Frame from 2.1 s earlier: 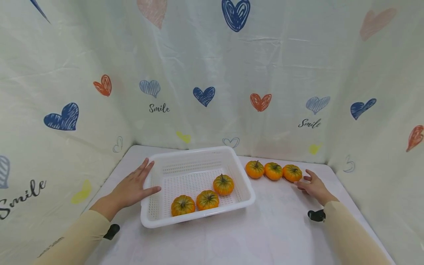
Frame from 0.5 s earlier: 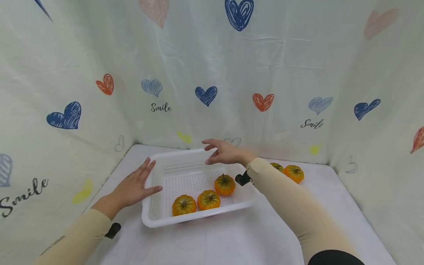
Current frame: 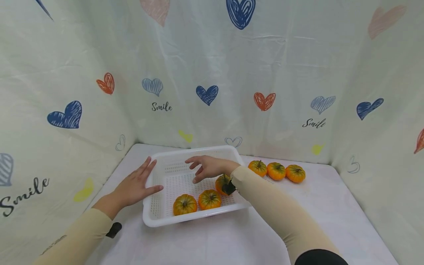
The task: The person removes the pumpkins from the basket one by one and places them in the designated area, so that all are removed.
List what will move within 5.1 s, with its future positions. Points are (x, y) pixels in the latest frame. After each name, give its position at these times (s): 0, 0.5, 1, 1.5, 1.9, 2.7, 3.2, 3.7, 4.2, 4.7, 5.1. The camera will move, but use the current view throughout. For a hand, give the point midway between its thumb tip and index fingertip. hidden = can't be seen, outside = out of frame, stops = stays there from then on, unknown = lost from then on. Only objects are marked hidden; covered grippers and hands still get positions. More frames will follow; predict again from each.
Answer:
small orange pumpkin: (185, 205) (185, 205) (183, 205) (182, 198) (181, 195) (182, 195) (183, 191) (189, 178) (204, 165) (230, 160) (247, 159)
right hand: (186, 174) (183, 193) (181, 204) (180, 196) (180, 194) (178, 196) (180, 193) (185, 178) (202, 165) (228, 160) (245, 159)

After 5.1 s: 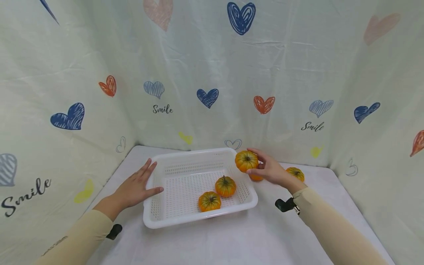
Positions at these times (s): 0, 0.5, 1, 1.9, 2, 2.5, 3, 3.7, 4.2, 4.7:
small orange pumpkin: (246, 161) (265, 172) (268, 184) (263, 191) stops
right hand: (245, 161) (264, 171) (267, 184) (263, 191) (263, 190) (262, 190) (262, 190) (261, 190) (262, 190) (266, 190)

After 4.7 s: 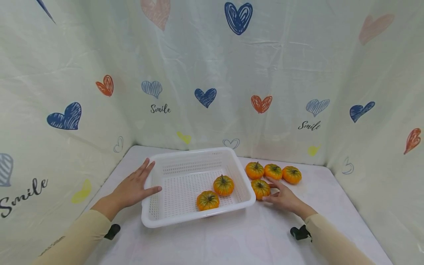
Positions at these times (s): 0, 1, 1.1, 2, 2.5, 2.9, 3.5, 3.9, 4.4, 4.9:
small orange pumpkin: (208, 201) (208, 201) (208, 201) (207, 202) (192, 201) (184, 202) (182, 202) stops
right hand: (264, 188) (214, 168) (208, 173) (201, 195) (191, 193) (185, 193) (179, 198) (177, 201) stops

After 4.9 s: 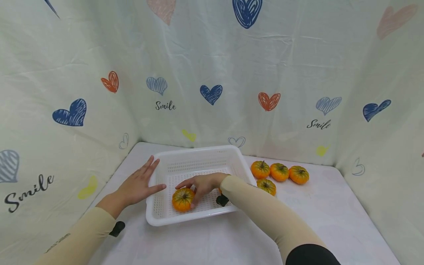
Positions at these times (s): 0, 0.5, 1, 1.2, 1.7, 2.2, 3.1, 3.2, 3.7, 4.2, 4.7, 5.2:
small orange pumpkin: (184, 199) (184, 195) (194, 175) (202, 168) (229, 161) (257, 165) (284, 181) (286, 183) (288, 191) stops
right hand: (180, 201) (180, 196) (190, 176) (199, 169) (227, 162) (257, 165) (285, 181) (287, 183) (289, 191) stops

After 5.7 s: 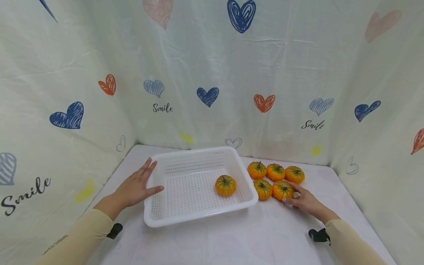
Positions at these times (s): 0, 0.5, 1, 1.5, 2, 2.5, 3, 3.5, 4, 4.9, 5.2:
small orange pumpkin: (225, 185) (225, 185) (225, 185) (225, 185) (225, 185) (225, 185) (225, 185) (218, 187) (208, 190) stops
right hand: (285, 194) (284, 194) (285, 194) (294, 190) (285, 166) (238, 150) (214, 167) (208, 176) (203, 182) (202, 192) (202, 193)

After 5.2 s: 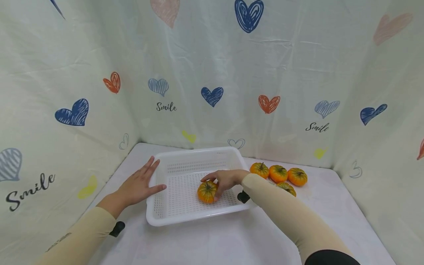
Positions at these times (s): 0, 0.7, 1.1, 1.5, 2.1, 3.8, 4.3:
small orange pumpkin: (208, 192) (208, 191) (209, 183) (214, 174) (230, 166) (289, 175) (300, 184)
right hand: (205, 193) (204, 192) (205, 184) (211, 175) (227, 166) (289, 175) (300, 185)

